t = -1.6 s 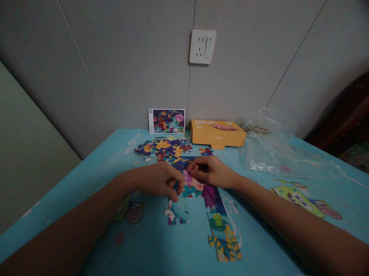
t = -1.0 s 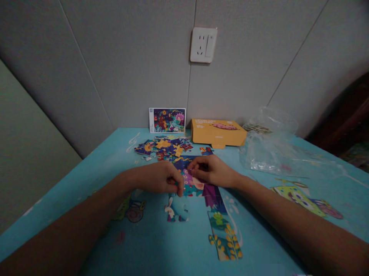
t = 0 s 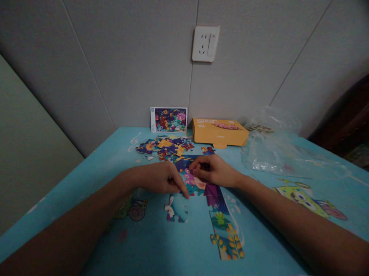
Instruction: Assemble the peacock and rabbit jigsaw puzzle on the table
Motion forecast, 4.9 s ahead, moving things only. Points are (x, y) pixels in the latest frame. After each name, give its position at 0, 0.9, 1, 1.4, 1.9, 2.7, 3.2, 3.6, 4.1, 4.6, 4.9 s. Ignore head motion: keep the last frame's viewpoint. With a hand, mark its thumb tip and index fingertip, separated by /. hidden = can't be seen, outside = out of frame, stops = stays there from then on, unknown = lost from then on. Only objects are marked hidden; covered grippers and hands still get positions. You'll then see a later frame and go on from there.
left hand: (179, 192)/(188, 198) (178, 194)/(179, 194) (179, 195)/(179, 193) (176, 193)/(175, 191) (175, 188)/(175, 188) (179, 193)/(176, 190) (179, 194)/(176, 189) (178, 196)/(174, 189) (181, 196)/(173, 187) (180, 197)/(176, 188) (179, 197)/(176, 191)
right hand: (192, 173)/(190, 173) (188, 190)/(191, 189) (182, 208)/(184, 193) (185, 235)/(182, 203) (190, 222)/(184, 194) (191, 223)/(185, 203) (190, 222)/(180, 209) (190, 222)/(181, 210) (190, 221)/(191, 217) (185, 223)/(185, 209) (187, 218)/(184, 209)

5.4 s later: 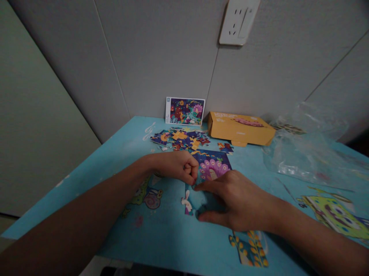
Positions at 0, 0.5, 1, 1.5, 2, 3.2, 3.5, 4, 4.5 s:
blue puzzle piece with orange figure: hidden hidden hidden hidden hidden (194, 144) (195, 140) (201, 142) (202, 147)
left hand: (193, 187)/(193, 184) (192, 187)/(184, 180) (189, 192)/(179, 181) (199, 183)/(184, 177) (196, 160)/(192, 160) (186, 147)/(185, 138) (193, 145)/(194, 131) (195, 147)/(202, 135) (198, 153)/(205, 137)
right hand: (202, 220)/(199, 197) (201, 220)/(196, 192) (204, 199)/(195, 187) (227, 153)/(223, 148) (228, 151)/(225, 145) (229, 150)/(226, 145) (230, 151)/(228, 146) (232, 152)/(231, 147) (231, 151)/(234, 148)

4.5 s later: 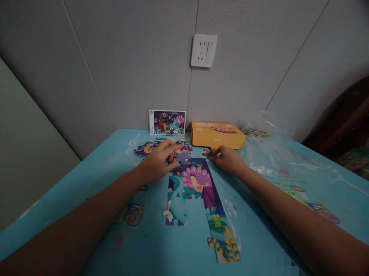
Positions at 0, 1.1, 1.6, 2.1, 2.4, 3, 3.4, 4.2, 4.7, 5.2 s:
teal puzzle piece with small rabbit: (176, 212) (176, 212) (176, 213) (165, 219) (163, 219) (163, 218) (163, 218) (175, 221) stops
assembled peacock puzzle section: (197, 186) (197, 186) (196, 185) (193, 194) (192, 194) (186, 191) (186, 191) (197, 190) stops
blue puzzle piece with orange figure: (182, 156) (190, 162) (203, 145) (199, 154) (203, 154) (204, 156) (204, 156) hidden hidden hidden
dark puzzle piece with red and pink figure: hidden hidden hidden hidden hidden hidden hidden (185, 155) (190, 166) (204, 155)
left hand: (179, 162)/(184, 147) (186, 172)/(191, 149) (183, 173)/(182, 153) (176, 164)/(178, 156) (171, 160)/(174, 153) (174, 161)/(175, 156) (176, 161)/(175, 157) (182, 159)/(183, 148) (183, 157)/(185, 159) (159, 158)/(165, 148)
right hand: (211, 158)/(214, 154) (193, 156)/(202, 167) (206, 148)/(206, 151) (204, 157)/(203, 161) (207, 153)/(210, 157) (181, 210)/(173, 178) (186, 212)/(172, 185) (192, 166)/(187, 157) (194, 161)/(198, 169) (209, 151)/(211, 152)

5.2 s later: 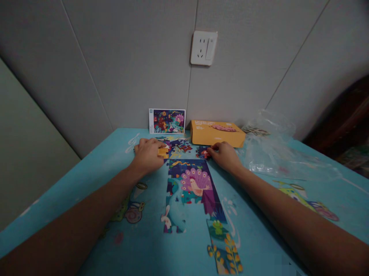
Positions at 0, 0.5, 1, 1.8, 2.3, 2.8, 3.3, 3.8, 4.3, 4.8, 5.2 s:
reddish-brown puzzle piece: hidden (167, 150) (183, 160) (205, 150) stops
blue puzzle piece with white patch: hidden hidden hidden hidden hidden hidden hidden (161, 152) (182, 162) (186, 163) (182, 168)
left hand: (159, 156)/(165, 147) (167, 151)/(172, 145) (177, 159)/(180, 170) (164, 146)/(161, 153) (162, 158)/(163, 163) (162, 160)/(169, 163) (166, 160)/(169, 148) (164, 157)/(163, 149) (184, 160)/(183, 152) (184, 166)/(189, 152) (184, 166)/(180, 163)
right hand: (209, 149)/(211, 151) (199, 150)/(200, 153) (187, 163)/(190, 171) (211, 146)/(214, 155) (206, 150)/(212, 158) (203, 151)/(209, 160) (203, 153)/(207, 161) (201, 153)/(207, 161) (184, 174)/(190, 177) (189, 163)/(196, 172) (186, 166)/(194, 173)

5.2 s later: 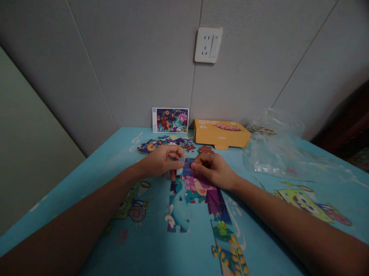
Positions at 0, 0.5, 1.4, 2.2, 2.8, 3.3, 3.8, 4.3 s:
blue puzzle piece with white patch: (186, 167) (205, 152) (206, 152) hidden hidden (207, 152) stops
purple and teal puzzle piece with white rabbit: (171, 146) (171, 146) (170, 146) (190, 156) (191, 158) (188, 186) (193, 197) (194, 223)
left hand: (188, 165)/(184, 163) (168, 149)/(164, 142) (168, 150)/(168, 149) (191, 166)/(192, 149) (192, 166)/(192, 150) (190, 171)/(187, 175) (191, 184)/(188, 188) (185, 198)/(197, 194)
right hand: (190, 165)/(197, 172) (212, 149)/(216, 154) (214, 151)/(214, 153) (194, 158)/(199, 163) (193, 158)/(201, 165) (191, 184)/(205, 194) (192, 193)/(203, 197) (197, 216)/(211, 224)

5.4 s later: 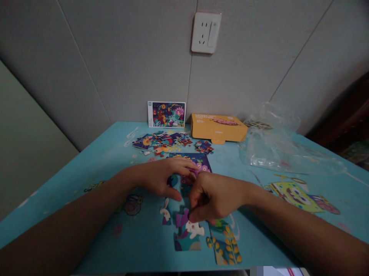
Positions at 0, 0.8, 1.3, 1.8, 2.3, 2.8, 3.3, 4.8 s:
purple and teal puzzle piece with white rabbit: (189, 231) (172, 238) (174, 245) (175, 241) stops
bunch of colorful puzzle pieces: hidden hidden hidden hidden hidden hidden (151, 137) (145, 128)
left hand: (183, 204)/(199, 184) (177, 195)/(197, 182) (177, 198)/(195, 182) (179, 200)/(197, 185) (176, 150)/(179, 159) (156, 134)/(156, 139) (170, 152)/(162, 144) (146, 130)/(144, 131)
right hand: (192, 221)/(206, 223) (177, 236)/(166, 219) (179, 239)/(172, 237) (178, 212)/(175, 216) (194, 156)/(195, 160) (201, 144)/(202, 148) (199, 146)/(201, 151) (197, 149)/(200, 154)

